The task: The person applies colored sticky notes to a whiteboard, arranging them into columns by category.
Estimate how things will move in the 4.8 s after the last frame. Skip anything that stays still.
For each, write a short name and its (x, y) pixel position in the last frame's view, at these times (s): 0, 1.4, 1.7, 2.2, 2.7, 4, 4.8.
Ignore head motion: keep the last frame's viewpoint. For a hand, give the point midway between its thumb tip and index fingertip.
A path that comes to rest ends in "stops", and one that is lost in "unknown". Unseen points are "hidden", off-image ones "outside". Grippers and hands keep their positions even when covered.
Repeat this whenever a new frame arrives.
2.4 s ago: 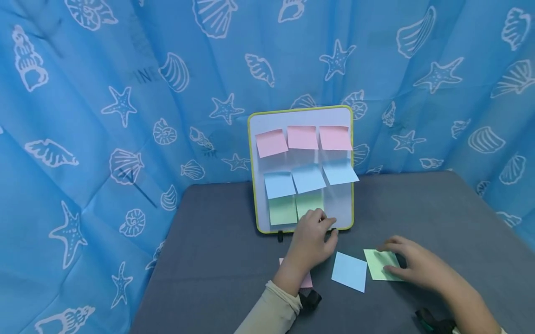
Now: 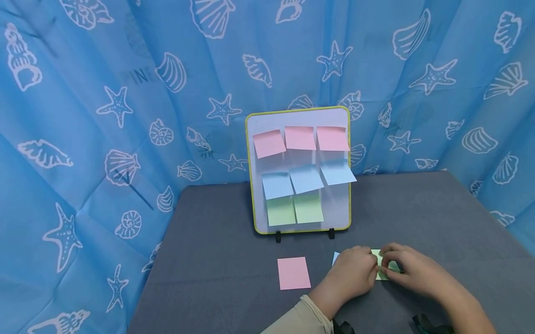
light green sticky note: (380, 263) (382, 259) (381, 259) (381, 257) (383, 255) (401, 241) (400, 222)
left hand: (381, 269) (384, 285) (383, 282) (383, 278) (385, 277) (383, 277) (385, 283)
right hand: (387, 272) (388, 257) (388, 257) (388, 256) (391, 254) (417, 240) (414, 230)

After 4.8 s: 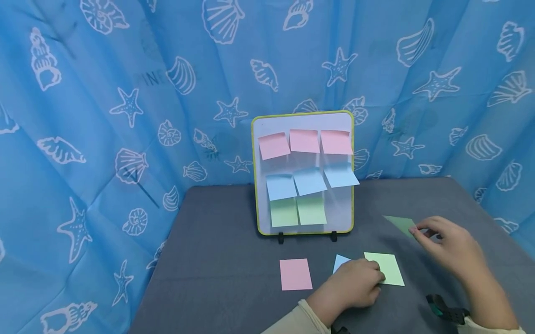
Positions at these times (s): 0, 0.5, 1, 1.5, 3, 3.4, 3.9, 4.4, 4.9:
light green sticky note: (403, 225) (376, 213) (350, 200) (341, 198) (337, 204) (336, 206) stops
left hand: (387, 286) (380, 272) (351, 235) (330, 218) (327, 210) (327, 210) (329, 212) stops
right hand: (417, 233) (390, 221) (368, 210) (357, 206) (348, 218) (346, 221) (339, 218) (337, 212) (337, 214)

